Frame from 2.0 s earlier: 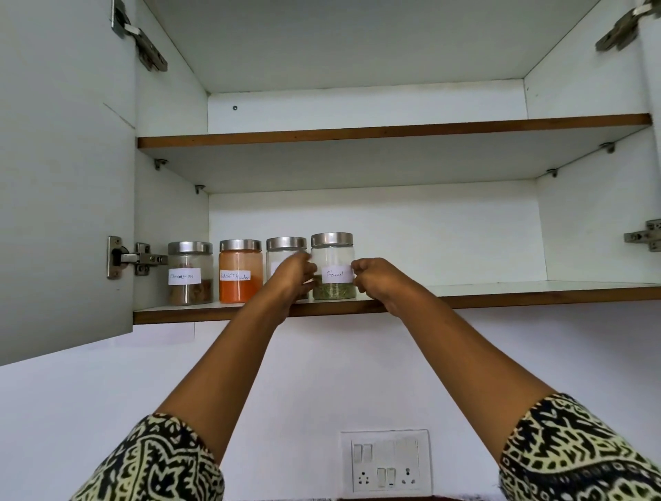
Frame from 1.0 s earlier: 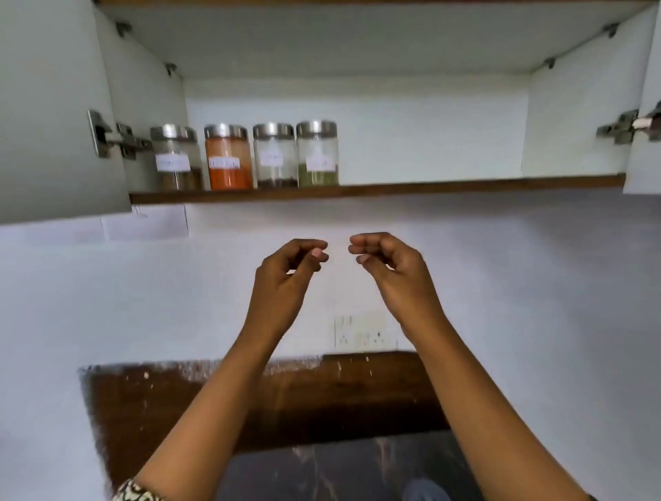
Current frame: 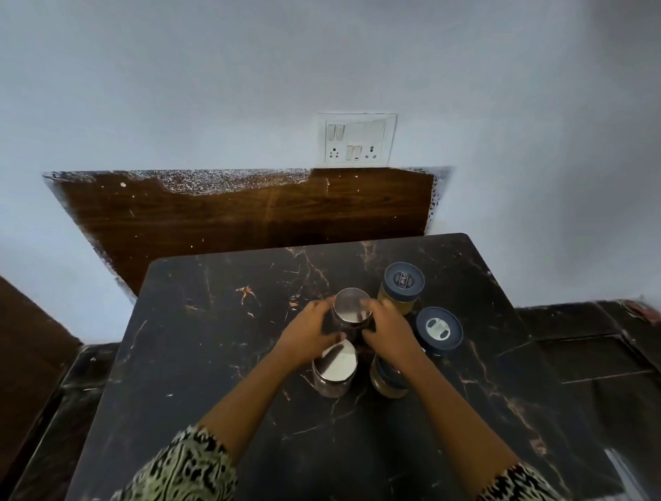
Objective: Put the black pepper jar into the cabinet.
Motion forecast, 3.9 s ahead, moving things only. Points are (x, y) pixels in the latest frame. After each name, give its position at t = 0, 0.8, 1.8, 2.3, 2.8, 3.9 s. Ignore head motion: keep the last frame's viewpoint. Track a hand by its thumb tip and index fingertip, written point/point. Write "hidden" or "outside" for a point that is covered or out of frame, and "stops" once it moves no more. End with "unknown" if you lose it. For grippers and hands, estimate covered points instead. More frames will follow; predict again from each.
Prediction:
steel-lidded black pepper jar: (351, 313) (390, 243) (531, 64) (594, 17) outside outside
left hand: (346, 335)/(336, 293) (395, 230)/(376, 189) (489, 68)/(491, 55) (594, 58)/(529, 10) outside outside
right hand: (364, 329)/(361, 298) (399, 235)/(400, 187) (576, 105)/(545, 45) (582, 99)/(611, 4) outside outside

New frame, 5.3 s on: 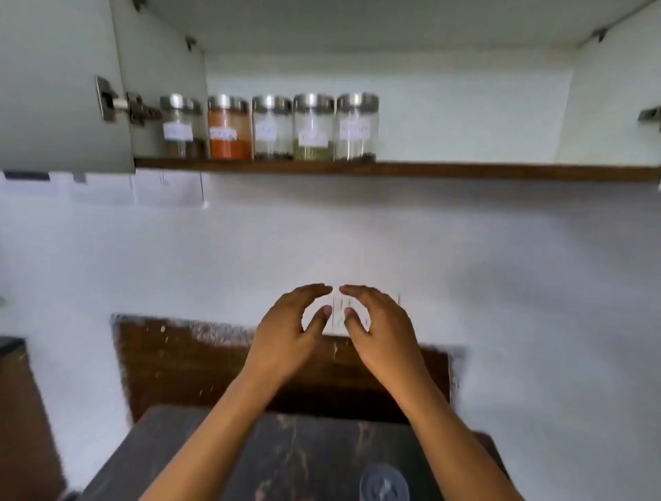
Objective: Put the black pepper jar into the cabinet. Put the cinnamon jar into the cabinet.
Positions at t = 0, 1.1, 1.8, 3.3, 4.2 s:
steel-lidded cinnamon jar: hidden outside (322, 301) (479, 186) (418, 112)
left hand: (333, 304)/(336, 285) outside/(256, 434) (359, 341)/(314, 259) (452, 235)/(415, 191) (411, 137)/(401, 131)
right hand: (342, 307)/(336, 283) outside/(272, 456) (354, 312)/(379, 275) (466, 241)/(489, 180) (412, 144)/(427, 128)

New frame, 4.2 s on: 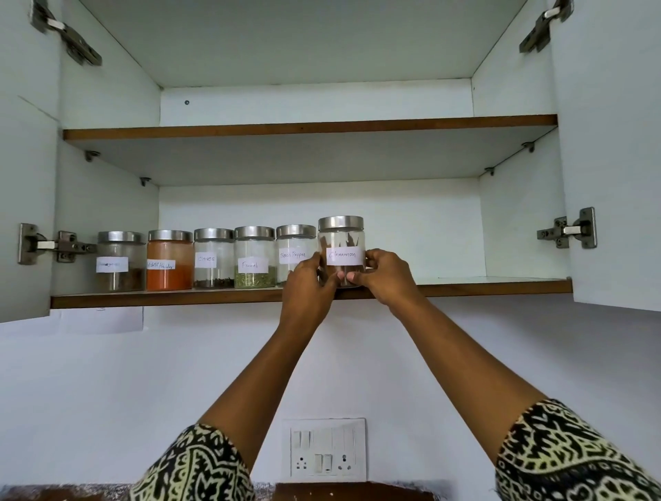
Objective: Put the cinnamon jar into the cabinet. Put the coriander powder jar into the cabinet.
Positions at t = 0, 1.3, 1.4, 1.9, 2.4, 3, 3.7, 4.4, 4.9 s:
grey-lidded coriander powder jar: outside outside outside outside outside outside outside (400, 413) (369, 379)
left hand: (341, 269)/(333, 262) (344, 293)/(337, 268) (343, 293)/(338, 270) outside outside outside outside/(339, 414) (404, 443)/(359, 363) (363, 402)/(362, 367)
right hand: (343, 274)/(358, 257) (349, 290)/(349, 269) (348, 290)/(349, 268) outside outside outside outside/(384, 424) (404, 431)/(402, 365) (422, 411)/(414, 358)

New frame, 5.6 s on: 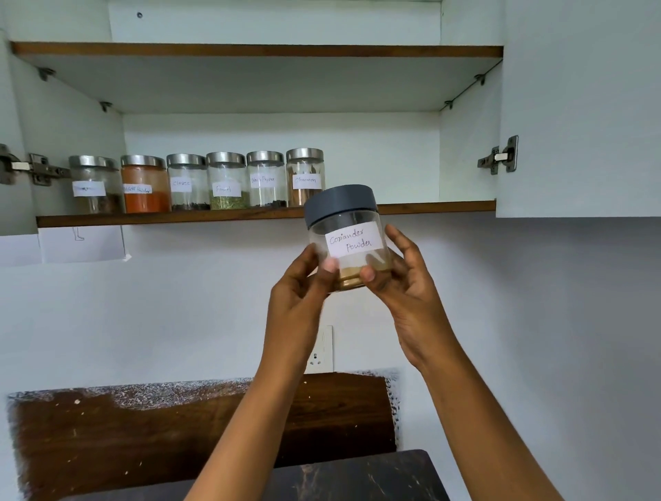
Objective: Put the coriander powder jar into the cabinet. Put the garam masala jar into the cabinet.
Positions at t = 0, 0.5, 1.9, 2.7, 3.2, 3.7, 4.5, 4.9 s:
grey-lidded coriander powder jar: (348, 238) (352, 231) (352, 174) (346, 176) stops
grey-lidded garam masala jar: hidden hidden hidden hidden hidden outside (277, 498) (315, 356)
left hand: (339, 258)/(333, 239) (343, 266)/(325, 230) (343, 193)/(331, 165) (353, 209)/(347, 190) (329, 294)/(329, 274) outside outside/(281, 423) (320, 337)/(302, 292)
right hand: (363, 273)/(385, 222) (359, 276)/(383, 226) (370, 186)/(381, 165) (352, 208)/(351, 189) (353, 300)/(351, 274) outside outside/(300, 417) (338, 333)/(334, 298)

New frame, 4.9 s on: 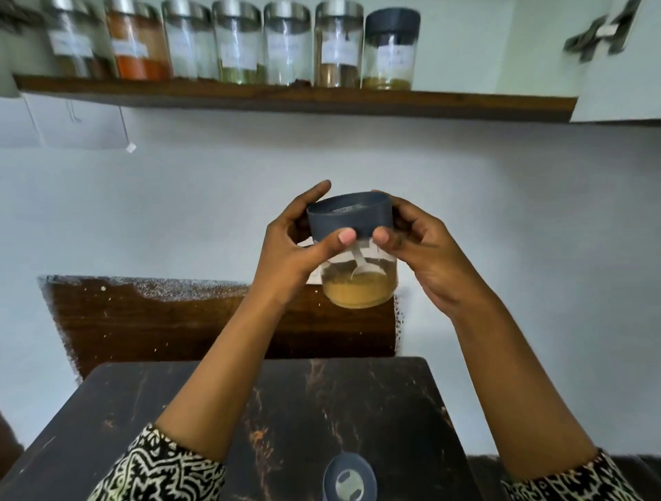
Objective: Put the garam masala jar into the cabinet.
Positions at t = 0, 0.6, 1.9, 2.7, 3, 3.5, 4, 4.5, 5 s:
grey-lidded garam masala jar: (353, 249) (383, 183) (409, 136) (462, 89) (469, 34) (453, 55) (449, 55) (442, 57) (443, 58)
left hand: (354, 233)/(331, 185) (408, 187)/(353, 133) (420, 159)/(379, 106) (457, 101)/(443, 69) (470, 42)/(453, 25) (450, 72)/(437, 58) (463, 101)/(457, 64) (456, 89)/(451, 69) (392, 294)/(392, 277)
right hand: (375, 232)/(369, 195) (389, 196)/(424, 143) (396, 187)/(464, 93) (477, 118)/(509, 65) (481, 67)/(503, 26) (469, 80)/(480, 56) (473, 98)/(469, 64) (465, 94)/(458, 74) (407, 301)/(406, 278)

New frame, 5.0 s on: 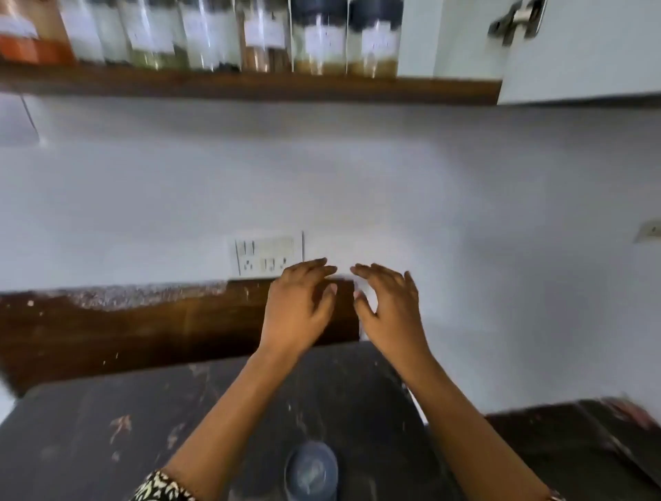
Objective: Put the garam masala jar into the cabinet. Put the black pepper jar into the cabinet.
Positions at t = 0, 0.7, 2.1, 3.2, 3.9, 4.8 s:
grey-lidded black pepper jar: (311, 474) (304, 492) (442, 125) outside outside (500, 9)
left hand: (335, 284)/(336, 267) outside/(303, 434) (425, 192)/(372, 114) (510, 138)/(468, 92) (522, 54)/(481, 17) (457, 59)/(454, 47)
right hand: (352, 289)/(350, 266) outside/(316, 434) (405, 186)/(407, 156) (514, 147)/(546, 87) (530, 59)/(550, 18) (481, 56)/(470, 43)

